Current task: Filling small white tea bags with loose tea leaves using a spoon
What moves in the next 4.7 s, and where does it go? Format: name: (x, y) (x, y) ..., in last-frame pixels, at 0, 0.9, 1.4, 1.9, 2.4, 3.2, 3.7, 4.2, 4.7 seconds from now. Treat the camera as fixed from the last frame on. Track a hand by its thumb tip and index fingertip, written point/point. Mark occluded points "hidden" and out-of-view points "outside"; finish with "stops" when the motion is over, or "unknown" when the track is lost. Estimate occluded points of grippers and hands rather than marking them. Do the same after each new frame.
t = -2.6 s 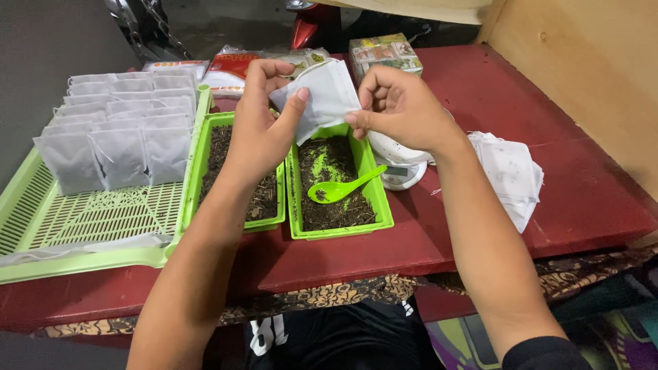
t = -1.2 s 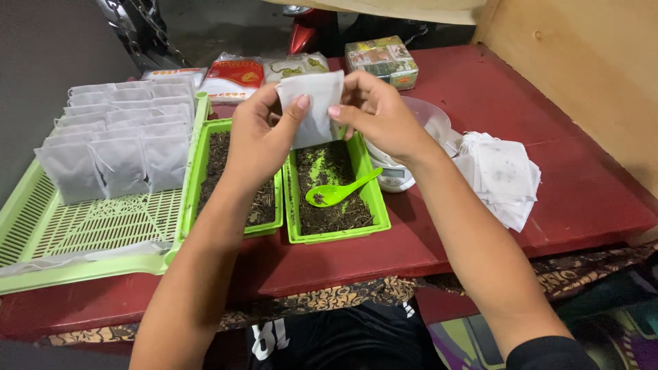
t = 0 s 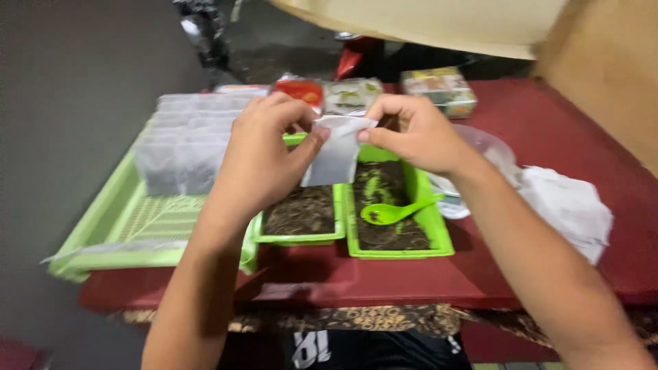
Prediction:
filled white tea bag: (334, 151) (215, 215) (207, 228) (213, 233) (229, 222) stops
white drawstring tea bag: hidden hidden hidden hidden hidden hidden (584, 208) (585, 202) (593, 198)
left hand: (323, 135)/(314, 134) (185, 209)/(189, 213) (183, 225)/(192, 225) (205, 210)/(204, 241) (206, 188)/(215, 224) (574, 203)/(564, 208) (554, 207)/(565, 192) (563, 209)/(575, 183) (572, 196)/(569, 184)
right hand: (359, 141)/(361, 135) (231, 201)/(231, 203) (215, 217)/(234, 225) (197, 225)/(232, 240) (201, 203)/(233, 225) (600, 198)/(599, 204) (590, 222)/(596, 193) (593, 209)/(603, 193) (614, 199)/(618, 187)

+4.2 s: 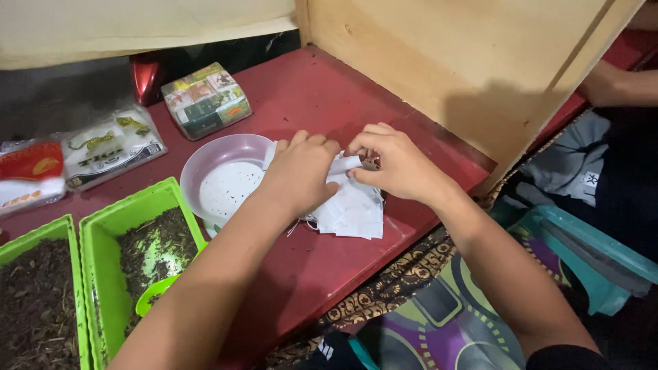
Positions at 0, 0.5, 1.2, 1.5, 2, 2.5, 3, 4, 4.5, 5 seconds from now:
white drawstring tea bag: (347, 173) (346, 168) (341, 175) (340, 174) (314, 154) (205, 190) (41, 265) (57, 282) (78, 247) (77, 251)
left hand: (334, 187)/(334, 157) (334, 172)/(328, 161) (331, 168)/(331, 153) (330, 159)/(328, 152) (285, 151)/(281, 145) (156, 190)/(147, 172) (6, 252)/outside (71, 261)/(40, 234) (111, 276)/(31, 208) (113, 278)/(51, 208)
right hand: (354, 177)/(353, 159) (358, 164)/(354, 153) (356, 158)/(347, 127) (353, 169)/(344, 132) (329, 150)/(327, 139) (242, 186)/(239, 173) (13, 255)/outside (69, 227)/(85, 257) (85, 225)/(71, 211) (97, 239)/(55, 258)

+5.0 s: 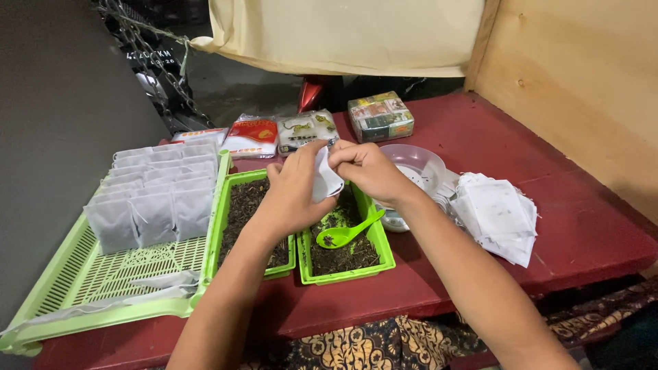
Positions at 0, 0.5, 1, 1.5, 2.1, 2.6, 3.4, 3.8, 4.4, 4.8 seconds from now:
white drawstring tea bag: (326, 177) (327, 179) (326, 180) (327, 182) (330, 179) (318, 167) stops
green plastic spoon: (345, 233) (345, 233) (345, 233) (345, 233) (345, 233) (342, 234) (335, 178) (331, 185) (325, 198) (322, 208)
left hand: (333, 203)/(325, 146) (331, 199)/(332, 154) (324, 201)/(329, 160) (319, 201)/(330, 161) (320, 197)/(328, 160) (309, 188)/(311, 148) (317, 185)/(311, 146) stops
right hand: (337, 174)/(320, 175) (332, 181)/(327, 177) (339, 180)/(328, 180) (336, 183)/(337, 189) (338, 180)/(335, 178) (362, 237)/(365, 225) (352, 183)/(349, 177) (349, 198)/(343, 194) (344, 195)/(343, 196) (338, 205)/(342, 206)

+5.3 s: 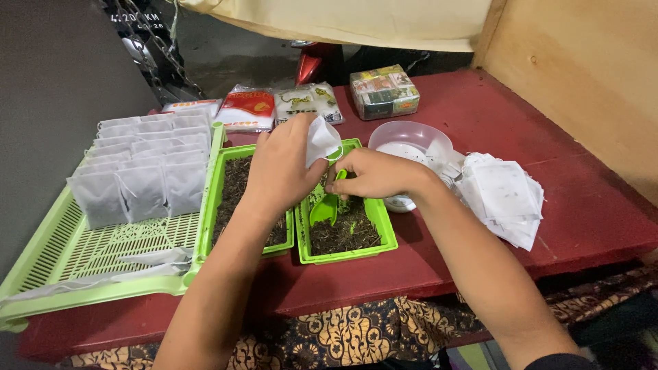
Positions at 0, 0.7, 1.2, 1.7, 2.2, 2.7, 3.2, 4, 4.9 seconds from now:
white drawstring tea bag: (321, 140) (321, 139) (319, 137) (319, 137) (318, 143) (321, 155) (327, 160) (325, 159) (319, 152)
green plastic spoon: (328, 203) (331, 211) (327, 209) (337, 181) (357, 157) (367, 135) (360, 133) (351, 122) (349, 117)
left hand: (318, 161)/(313, 119) (317, 160)/(314, 118) (315, 159)/(313, 119) (316, 158)/(310, 118) (315, 165)/(310, 125) (317, 176)/(314, 136) (322, 182)/(319, 144) (331, 177)/(317, 154) (333, 168)/(317, 146)
right hand: (332, 190)/(338, 198) (327, 194)/(341, 208) (322, 191)/(331, 202) (331, 160)/(339, 172) (359, 124)/(362, 135) (375, 100)/(376, 112) (374, 101)/(370, 111) (373, 93)/(368, 110) (369, 93)/(365, 112)

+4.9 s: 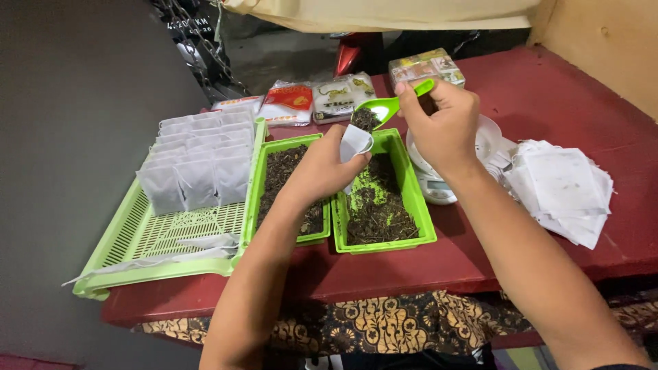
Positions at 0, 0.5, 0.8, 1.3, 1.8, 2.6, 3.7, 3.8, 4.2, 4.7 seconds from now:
white drawstring tea bag: (354, 145) (354, 145) (355, 144) (351, 141) (350, 140) (342, 135) stops
green plastic spoon: (382, 109) (383, 107) (386, 107) (390, 123) (374, 148) (367, 194) (391, 209) (392, 209) (391, 210) (385, 208)
left hand: (367, 161)/(352, 139) (367, 158)/(352, 136) (367, 157)/(351, 134) (360, 156)/(345, 131) (358, 155)/(343, 127) (351, 149)/(332, 125) stops
right hand: (404, 83)/(400, 103) (404, 80)/(401, 100) (410, 80)/(404, 101) (394, 106)/(397, 111) (387, 149)/(383, 147) (375, 196)/(369, 195) (358, 204)/(368, 204) (358, 201)/(371, 203) (357, 203)/(382, 199) (356, 190)/(379, 190)

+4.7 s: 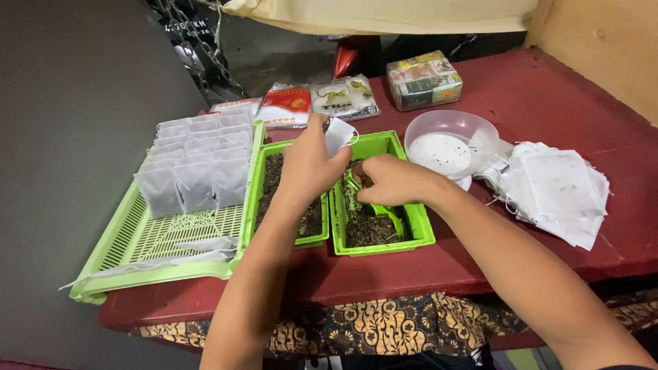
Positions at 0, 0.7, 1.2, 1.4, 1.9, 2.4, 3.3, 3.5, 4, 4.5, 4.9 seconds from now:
white drawstring tea bag: (338, 136) (338, 135) (339, 136) (339, 134) (339, 134) (343, 137) (351, 154) (351, 155) (351, 153) (349, 150) (346, 145)
green plastic spoon: (382, 210) (369, 207) (363, 206) (361, 203) (372, 179) (399, 117) (389, 117) (386, 119) (380, 118) (375, 109) (384, 108)
left hand: (347, 150)/(327, 124) (347, 149)/(327, 125) (348, 150)/(328, 125) (347, 151)/(328, 125) (349, 148)/(330, 121) (348, 157)/(332, 123) (345, 171)/(342, 140) (346, 173)/(342, 141) (348, 172)/(341, 141) (349, 165)/(343, 138) (351, 158)/(342, 136)
right hand: (353, 191)/(376, 192) (351, 189)/(369, 207) (354, 178)/(356, 187) (354, 173)/(353, 175) (372, 135)/(369, 145) (410, 61)/(409, 70) (408, 68)/(415, 93) (402, 68)/(410, 95) (395, 67)/(407, 90) (396, 66)/(396, 80) (395, 72)/(399, 81)

